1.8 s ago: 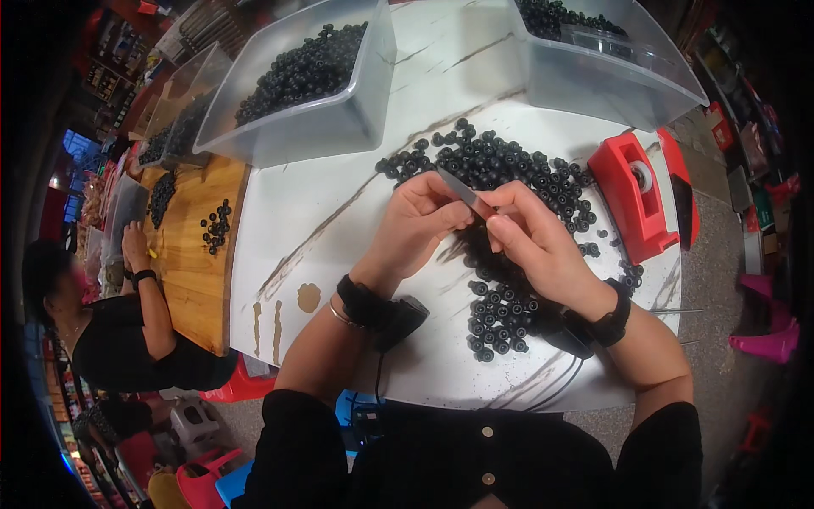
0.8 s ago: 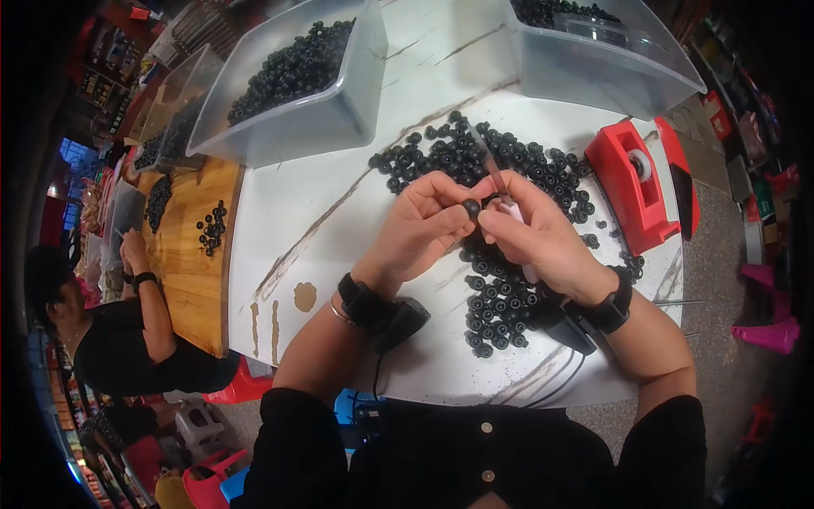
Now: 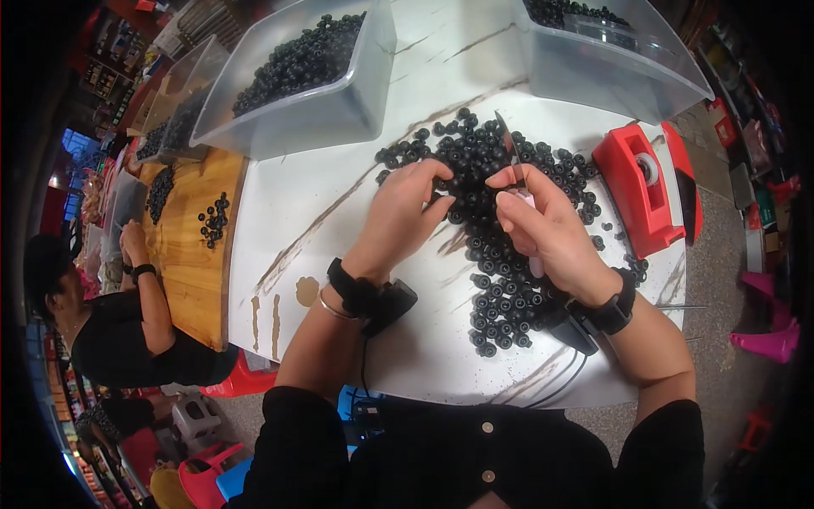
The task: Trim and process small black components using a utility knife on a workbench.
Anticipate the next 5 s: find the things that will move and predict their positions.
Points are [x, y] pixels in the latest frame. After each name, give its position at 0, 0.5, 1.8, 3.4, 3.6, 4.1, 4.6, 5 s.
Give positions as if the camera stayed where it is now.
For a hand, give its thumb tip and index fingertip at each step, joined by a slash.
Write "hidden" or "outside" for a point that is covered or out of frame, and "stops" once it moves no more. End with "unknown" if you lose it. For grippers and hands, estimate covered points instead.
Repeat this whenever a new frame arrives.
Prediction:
pink-handled knife: [520, 186] [517, 188] [508, 199] [492, 203] [491, 203] [502, 190] [523, 185] [526, 185]
small black plastic wheel: hidden [453, 196] [488, 215] [474, 193] [472, 190] [480, 196] [465, 186] [421, 197]
left hand: [447, 199]/[447, 181] [453, 204]/[452, 189] [489, 212]/[489, 199] [468, 194]/[464, 182] [468, 195]/[467, 183] [472, 205]/[470, 192] [457, 183]/[465, 182] [451, 191]/[448, 199]
right hand: [503, 198]/[493, 186] [501, 202]/[491, 193] [491, 233]/[500, 207] [497, 211]/[487, 189] [497, 214]/[488, 192] [506, 194]/[492, 192] stops

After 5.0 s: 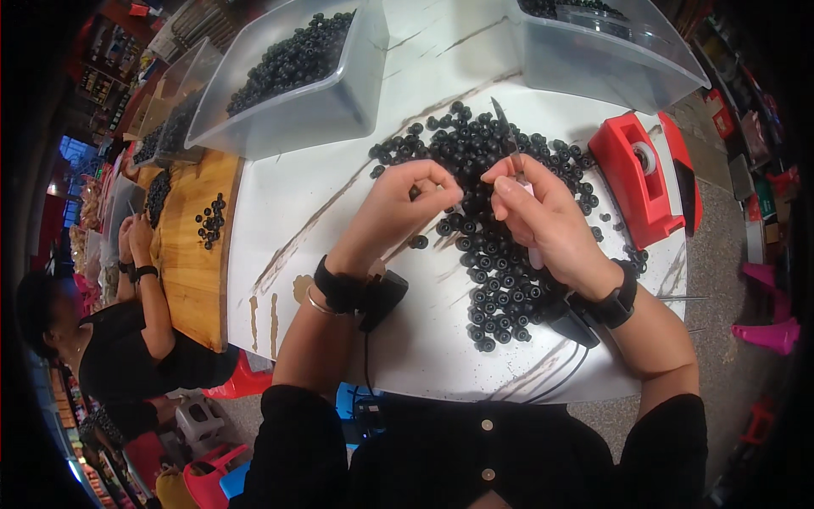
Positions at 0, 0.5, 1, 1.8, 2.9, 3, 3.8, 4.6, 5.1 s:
pink-handled knife: [520, 177] [516, 182] [513, 190] [525, 181] [484, 200] [484, 200] [485, 203] [491, 171] [517, 176]
small black plastic wheel: [415, 192] [425, 193] [432, 204] [437, 204] [426, 195] [426, 196] [424, 195] [428, 197] hidden
small black plastic wheel: hidden [459, 192] [481, 201] [477, 198] [471, 182] [471, 182] [464, 182] [470, 190] [364, 80]
left hand: [444, 185]/[442, 193] [461, 210]/[458, 190] [481, 219]/[476, 197] [476, 207]/[475, 191] [462, 188]/[459, 175] [462, 188]/[460, 175] [456, 190]/[457, 179] [459, 196]/[460, 187] [361, 86]/[358, 81]
right hand: [502, 181]/[489, 180] [495, 186]/[487, 187] [489, 202]/[490, 211] [491, 200]/[497, 204] [490, 208]/[483, 181] [489, 209]/[483, 182] [486, 218]/[481, 189] [501, 188]/[491, 181] [501, 189]/[496, 183]

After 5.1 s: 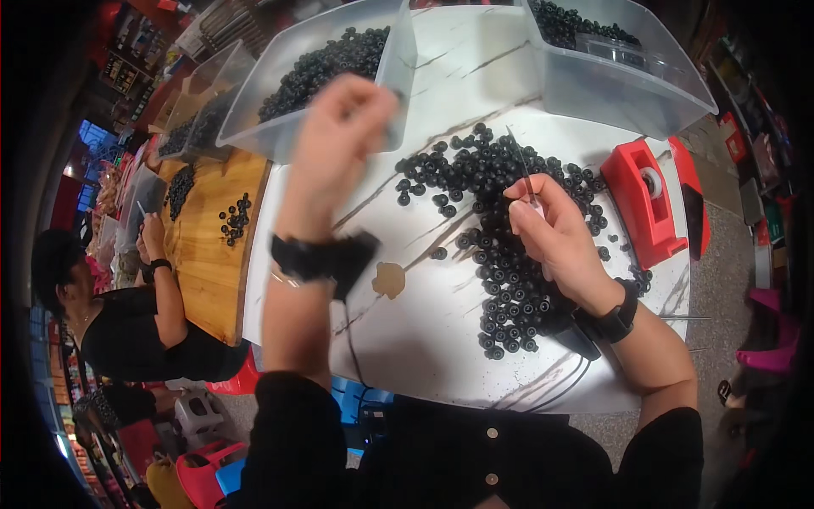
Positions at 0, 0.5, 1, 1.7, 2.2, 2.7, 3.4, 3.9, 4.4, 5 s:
pink-handled knife: [530, 195] [533, 196] [528, 205] [525, 205] [497, 220] [494, 227] [515, 212] [519, 210] [517, 219] [528, 219]
small black plastic wheel: [439, 253] [439, 253] [478, 218] [495, 222] [488, 213] [484, 213] [493, 228] [487, 223] [489, 236] [487, 240]
left hand: [391, 104]/[388, 99] [428, 274]/[444, 240] [474, 236]/[476, 215] [489, 228]/[487, 214] [479, 213]/[476, 206] [475, 219]/[474, 211] [484, 229]/[481, 223] [483, 230]/[477, 217] [483, 246]/[469, 232] [482, 245]/[491, 230]
right hand: [515, 206]/[511, 201] [514, 204]/[508, 198] [506, 215]/[505, 211] [509, 209]/[508, 222] [501, 230]/[497, 211] [500, 234]/[501, 220] [500, 217]/[496, 214] [501, 223]/[494, 222] [498, 234]/[499, 238] [496, 239]/[506, 239]

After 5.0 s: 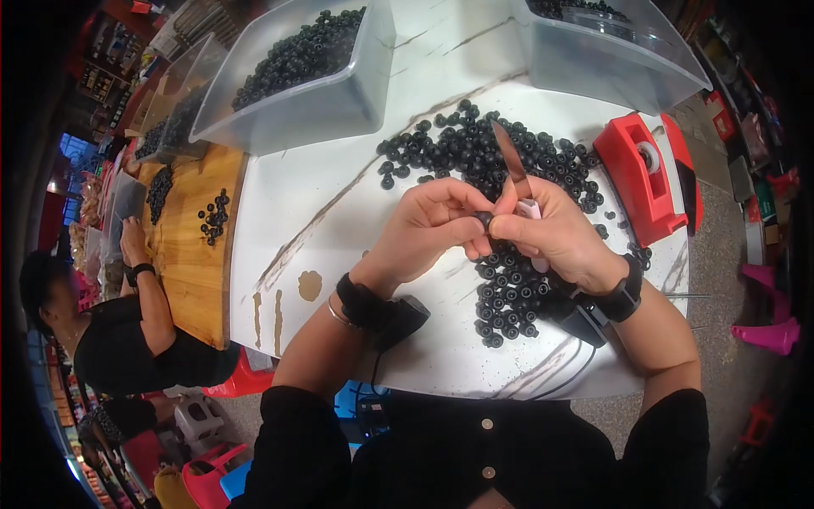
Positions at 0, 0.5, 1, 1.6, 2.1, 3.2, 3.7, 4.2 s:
pink-handled knife: [525, 199] [526, 185] [522, 186] [513, 192] [509, 191] [502, 189] [512, 195] [483, 214]
small black plastic wheel: [483, 221] [425, 197] [433, 210] [440, 215] [435, 205] [434, 202] [441, 209] hidden
left hand: [477, 227]/[485, 211] [458, 203]/[460, 196] [466, 229]/[465, 210] [482, 227]/[480, 208] [470, 209]/[470, 194] [463, 208]/[458, 198] [472, 220]/[468, 208] [449, 197]/[468, 196]
right hand: [493, 221]/[502, 220] [502, 191]/[506, 199] [499, 194]/[504, 201] [492, 208]/[501, 217] [506, 190]/[490, 198] [494, 207]/[485, 204] [492, 210]/[488, 212] [490, 223]/[466, 178]

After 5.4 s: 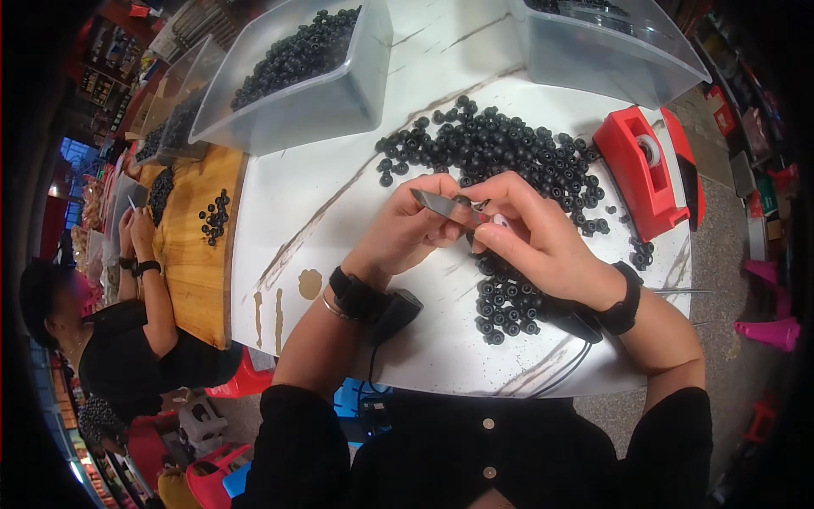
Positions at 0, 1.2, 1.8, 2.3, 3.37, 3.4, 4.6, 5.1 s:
pink-handled knife: [478, 219] [572, 170] [643, 482] [641, 480] [642, 488] [641, 484] [584, 179] [485, 193]
small black plastic wheel: hidden hidden [452, 200] [453, 201] [453, 183] [452, 182] [468, 196] [467, 198]
left hand: [455, 203]/[456, 210] [455, 193]/[462, 202] [441, 175]/[448, 185] [452, 211]/[458, 196] [449, 189]/[444, 181] [449, 189]/[445, 180] [462, 206]/[464, 186] [461, 202]/[457, 180]
right hand: [484, 231]/[475, 201] [542, 161]/[519, 183] unknown

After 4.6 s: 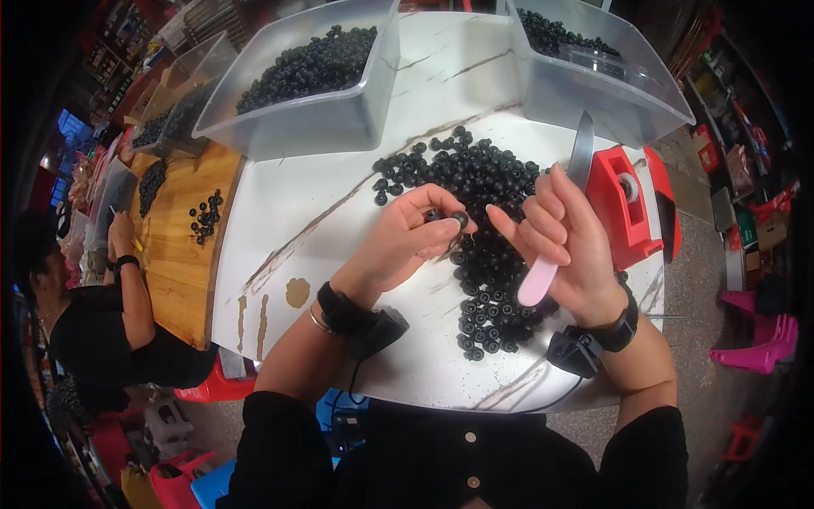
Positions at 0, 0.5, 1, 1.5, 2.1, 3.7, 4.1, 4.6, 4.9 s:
pink-handled knife: [567, 210] [476, 218] [474, 234] [474, 235] [496, 222] [500, 222] [511, 216] [475, 232] [472, 235]
small black plastic wheel: [459, 220] [459, 222] [462, 218] [463, 222] [473, 245] [464, 245] [468, 231] [464, 221] [461, 223]
left hand: [453, 229]/[456, 210] [452, 225]/[450, 204] [453, 231]/[450, 211] [455, 234]/[452, 219] [465, 255]/[463, 241] [470, 257]/[459, 241] [463, 241]/[454, 223] [458, 226]/[449, 216] [456, 233]/[450, 223]
right hand: [562, 166]/[564, 216] [494, 229]/[477, 214] [482, 247]/[476, 214] [482, 247]/[478, 231] [479, 234]/[475, 222] [475, 243]/[481, 243] [492, 225]/[483, 228] [480, 241]/[473, 220] [480, 246]/[474, 228]

